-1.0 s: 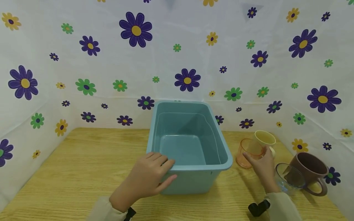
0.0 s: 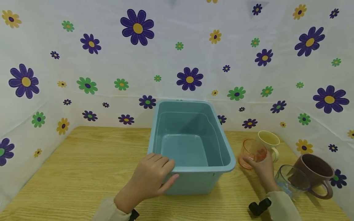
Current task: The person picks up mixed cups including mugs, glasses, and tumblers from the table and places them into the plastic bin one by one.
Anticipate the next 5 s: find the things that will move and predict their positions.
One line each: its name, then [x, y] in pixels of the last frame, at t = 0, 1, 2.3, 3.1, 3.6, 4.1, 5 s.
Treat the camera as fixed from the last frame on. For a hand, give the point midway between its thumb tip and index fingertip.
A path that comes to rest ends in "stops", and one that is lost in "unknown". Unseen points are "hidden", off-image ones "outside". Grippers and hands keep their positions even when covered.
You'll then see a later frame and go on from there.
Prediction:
transparent pink cup: [251, 153] [249, 150] [231, 88] [184, 93] [176, 104] [175, 112] [171, 126]
right hand: [244, 149] [243, 144] [228, 86] [184, 90] [176, 101] [175, 108] [169, 123]

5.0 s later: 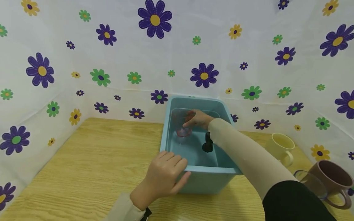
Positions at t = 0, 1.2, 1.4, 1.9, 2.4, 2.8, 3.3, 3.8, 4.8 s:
transparent pink cup: [183, 123] [180, 129] stops
right hand: [179, 120] [178, 126] [178, 127] [180, 125] [178, 106] [178, 102] [198, 109] [246, 124] [310, 173]

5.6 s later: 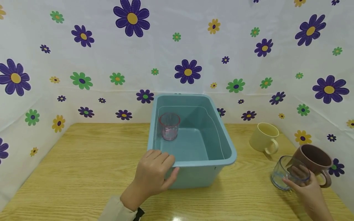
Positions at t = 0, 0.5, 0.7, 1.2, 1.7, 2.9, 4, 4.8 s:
transparent blue cup: [288, 174] [286, 172] [283, 170] [274, 156] [264, 140] [225, 96] [184, 89] [185, 100]
right hand: [279, 165] [278, 167] [276, 164] [266, 149] [257, 133] [220, 91] [182, 84] [182, 95]

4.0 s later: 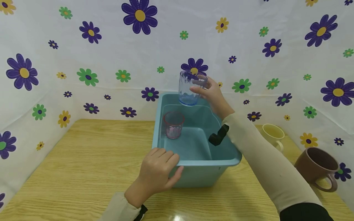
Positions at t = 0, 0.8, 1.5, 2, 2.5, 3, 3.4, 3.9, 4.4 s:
transparent blue cup: [191, 88] [190, 99] [191, 110] [192, 115] [192, 121] [192, 126] stops
right hand: [188, 83] [187, 94] [189, 103] [189, 109] [191, 115] [190, 119] [190, 120] [189, 122] [181, 111]

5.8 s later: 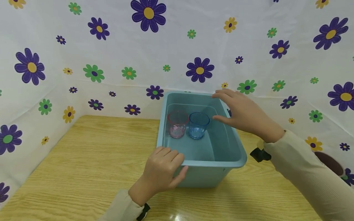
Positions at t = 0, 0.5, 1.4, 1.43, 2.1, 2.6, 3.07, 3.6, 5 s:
right hand: [206, 108] [245, 112] [275, 135] [276, 135] [273, 140] [268, 144] [267, 143] [269, 142] [270, 140]

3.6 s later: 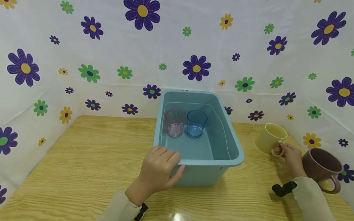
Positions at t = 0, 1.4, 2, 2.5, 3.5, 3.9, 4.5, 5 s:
pale yellow mug: [271, 138] [271, 138] [272, 138] [272, 139] [272, 139] [271, 138] [272, 135] [272, 131]
right hand: [267, 140] [268, 138] [271, 140] [272, 138] [275, 139] [276, 137] [277, 134] [279, 131]

